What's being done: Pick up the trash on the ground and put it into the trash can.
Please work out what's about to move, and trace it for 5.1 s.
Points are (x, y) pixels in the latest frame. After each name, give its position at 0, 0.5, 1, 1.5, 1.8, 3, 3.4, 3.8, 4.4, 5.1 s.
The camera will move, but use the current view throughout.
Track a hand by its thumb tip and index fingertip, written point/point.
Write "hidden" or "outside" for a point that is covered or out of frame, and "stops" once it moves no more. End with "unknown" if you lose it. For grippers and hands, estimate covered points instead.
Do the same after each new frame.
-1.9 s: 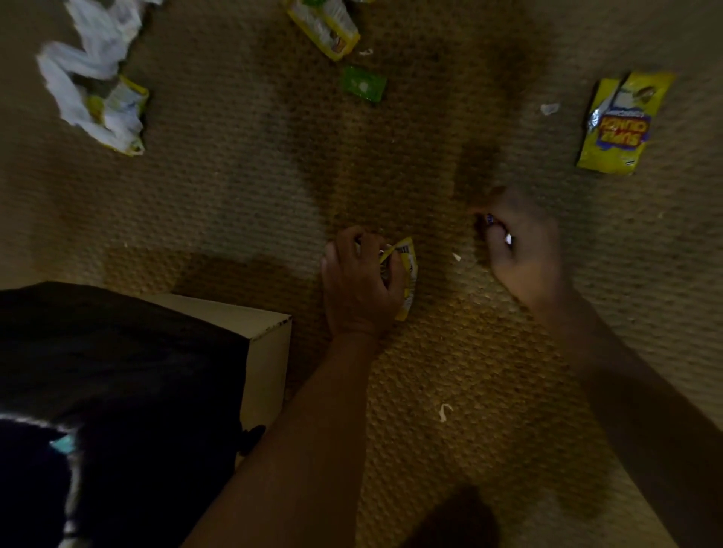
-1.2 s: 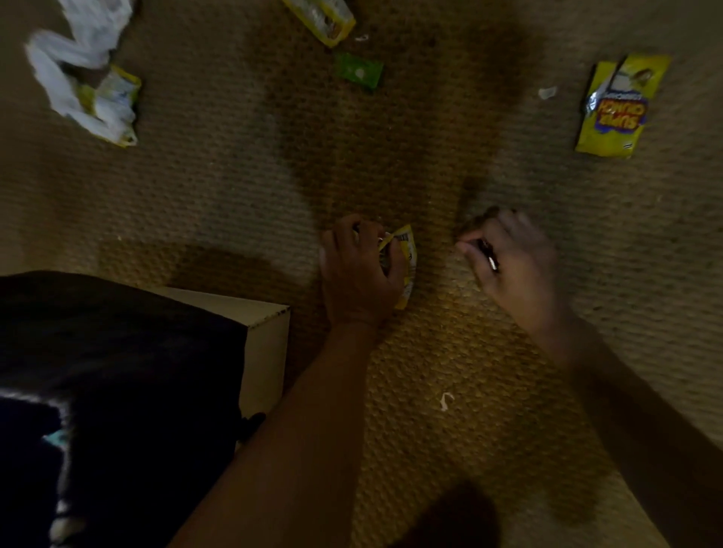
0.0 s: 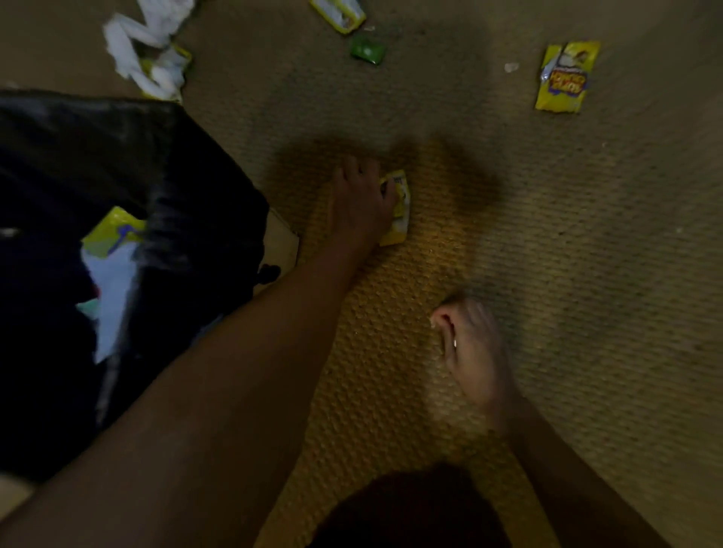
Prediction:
yellow and white snack wrapper: (395, 207) (389, 289) hidden hidden hidden hidden hidden hidden hidden hidden
small dark foil wrapper: (453, 338) (535, 375) (406, 416) hidden hidden hidden hidden hidden hidden hidden
yellow Super Crunch packet: (566, 77) (566, 77) (566, 77) (566, 77) (566, 77) (566, 77) (566, 77) (564, 72) (534, 86) (525, 99)
small curled white scrap: (434, 323) (426, 328) (398, 345) hidden hidden hidden hidden hidden hidden hidden
left hand: (392, 176)/(372, 166) (365, 230)/(377, 249) outside outside outside (427, 135)/(438, 118) (437, 198)/(423, 159) (435, 205)/(423, 165) (432, 215)/(419, 173) (431, 217)/(417, 175)
right hand: (438, 319)/(433, 319) (537, 324)/(533, 334) (384, 332)/(394, 364) outside/(56, 168) (56, 209)/(37, 137) (570, 143)/(552, 131) (557, 144)/(552, 116) (551, 94)/(570, 52) (531, 81)/(542, 90) (517, 90)/(530, 87)

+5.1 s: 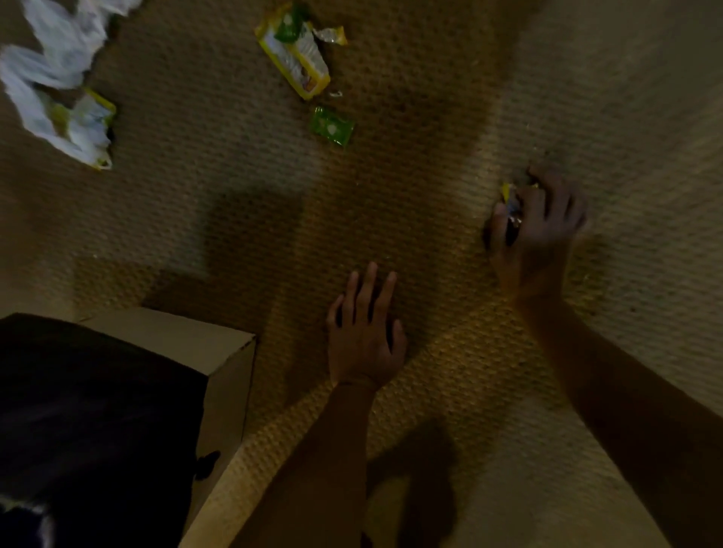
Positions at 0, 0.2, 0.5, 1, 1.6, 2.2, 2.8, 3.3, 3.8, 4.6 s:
yellow Super Crunch packet: (514, 203) (514, 198) (521, 198) (520, 201) (520, 202) (543, 188) (442, 469) outside outside hidden
small green wrapper: (333, 125) (333, 125) (333, 125) (333, 125) (337, 128) (344, 129) outside outside outside hidden
left hand: (395, 320)/(384, 272) (395, 320)/(385, 273) (378, 228)/(360, 207) (337, 145)/(328, 145) (339, 151)/(326, 157) (337, 146)/(318, 127) outside outside outside outside/(89, 165)
right hand: (506, 199)/(522, 191) (519, 195)/(524, 193) (525, 196)/(528, 193) (520, 206)/(529, 196) (524, 202)/(527, 197) (540, 189)/(535, 184) (434, 393)/(431, 438) outside outside (433, 214)/(430, 181)

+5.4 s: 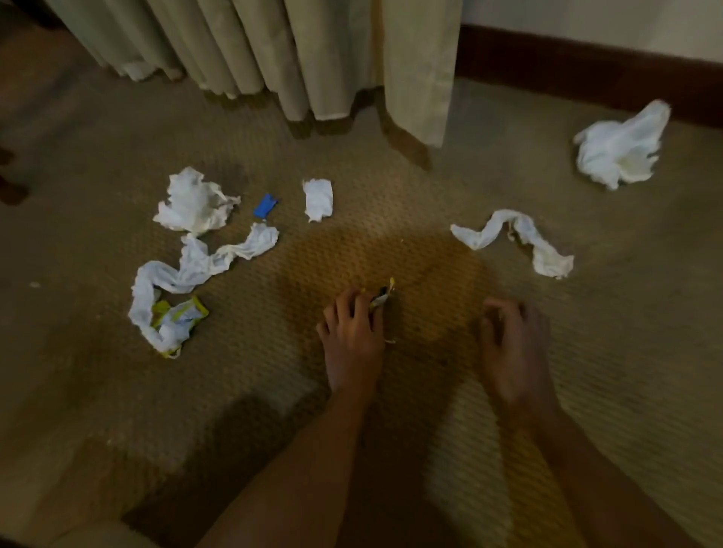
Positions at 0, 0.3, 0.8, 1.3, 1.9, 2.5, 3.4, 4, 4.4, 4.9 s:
torn yellow, white and green wrapper: (378, 298) (374, 303) (378, 304) (378, 306) (378, 304) (348, 327) (323, 360) (322, 358) (320, 356) (464, 279)
twisted white tissue strip: (516, 228) (516, 228) (519, 243) (514, 265) (498, 322) (467, 331) (417, 348) hidden hidden hidden
left hand: (378, 309)/(366, 303) (375, 311)/(362, 315) (376, 312)/(364, 317) (376, 313)/(360, 319) (375, 311)/(360, 317) (353, 327)/(344, 335) (318, 368)/(303, 375) (319, 367)/(302, 372) (320, 369)/(302, 373) (472, 287)/(464, 277)
right hand: (485, 318)/(482, 302) (481, 266)/(488, 232) (477, 248)/(486, 248) (475, 284)/(485, 288) (493, 334)/(497, 298) (468, 345)/(467, 336) (390, 338)/(391, 334) (512, 334)/(509, 318) (548, 333)/(546, 320) (568, 333)/(565, 316)

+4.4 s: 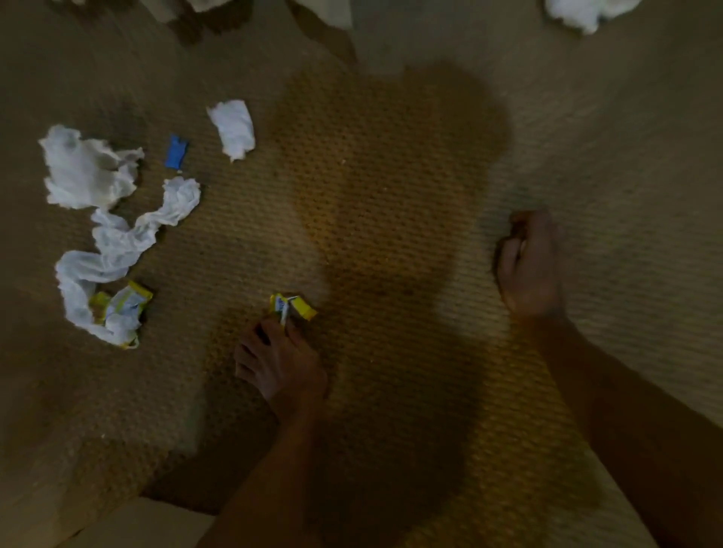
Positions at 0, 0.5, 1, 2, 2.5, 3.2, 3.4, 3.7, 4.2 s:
torn yellow, white and green wrapper: (286, 308) (423, 192) (440, 179) (439, 176) (439, 174) stops
large crumpled white tissue: (587, 11) (587, 11) (587, 11) (607, 43) (581, 42) (553, 209) (516, 282) (515, 274) (504, 295)
left hand: (287, 323)/(272, 330) (430, 201)/(421, 191) (446, 189)/(432, 184) (444, 190)/(430, 185) (448, 184)/(432, 181) (445, 191)/(431, 183) (445, 187)/(431, 182) (446, 183)/(429, 181) (453, 164)/(433, 177)
right hand: (516, 236)/(515, 221) (537, 233)/(535, 211) (572, 184)/(558, 179) (621, 72)/(604, 103) (571, 51)/(625, 20) (553, 237)/(558, 221) (512, 320)/(532, 285) (507, 295)/(583, 244) (518, 315)/(559, 285)

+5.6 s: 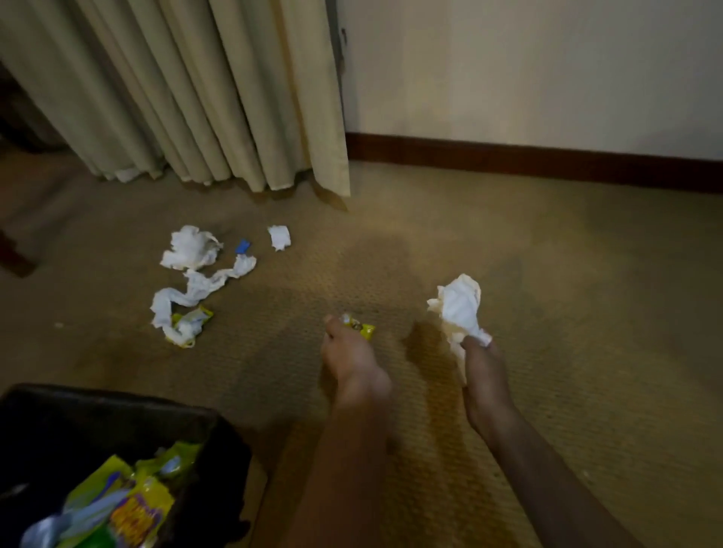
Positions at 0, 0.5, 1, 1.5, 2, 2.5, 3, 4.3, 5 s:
torn yellow, white and green wrapper: (357, 327) (190, 355) outside hidden hidden hidden hidden hidden hidden
large crumpled white tissue: (460, 311) (357, 309) (92, 404) (65, 492) (81, 506) (81, 506) (81, 506) (81, 506) hidden
trash can with black liner: (124, 475) (124, 475) (124, 475) (124, 475) (157, 494) (162, 488) (173, 476) (117, 509) (117, 509)
left hand: (331, 314)/(347, 325) (127, 329)/(174, 337) outside outside outside outside outside outside outside
right hand: (453, 335)/(455, 324) (366, 365)/(377, 323) (92, 515)/(108, 434) outside/(65, 466) (139, 516)/(98, 441) (128, 514)/(87, 443) (148, 502)/(91, 443) outside (64, 446)/(114, 412)

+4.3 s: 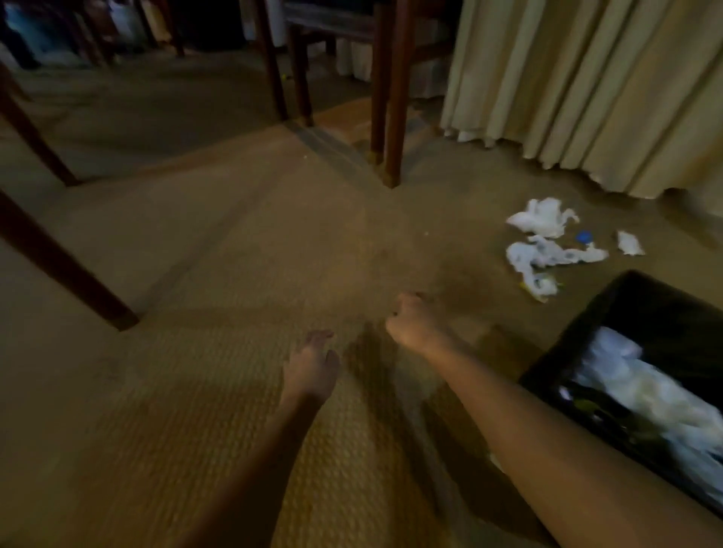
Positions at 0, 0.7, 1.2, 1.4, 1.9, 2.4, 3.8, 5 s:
left hand: (331, 352)/(331, 333) (355, 324)/(354, 307) (353, 331)/(349, 311) (353, 330)/(349, 309) (354, 330)/(348, 315) (421, 253)/(410, 248) (419, 258)/(422, 248) (419, 261)/(421, 252)
right hand: (390, 316)/(396, 299) (440, 328)/(481, 323) (437, 324)/(475, 329) (444, 327)/(475, 329) (448, 335)/(475, 330) (446, 337)/(473, 333) (501, 289)/(508, 287) (487, 294)/(506, 295)

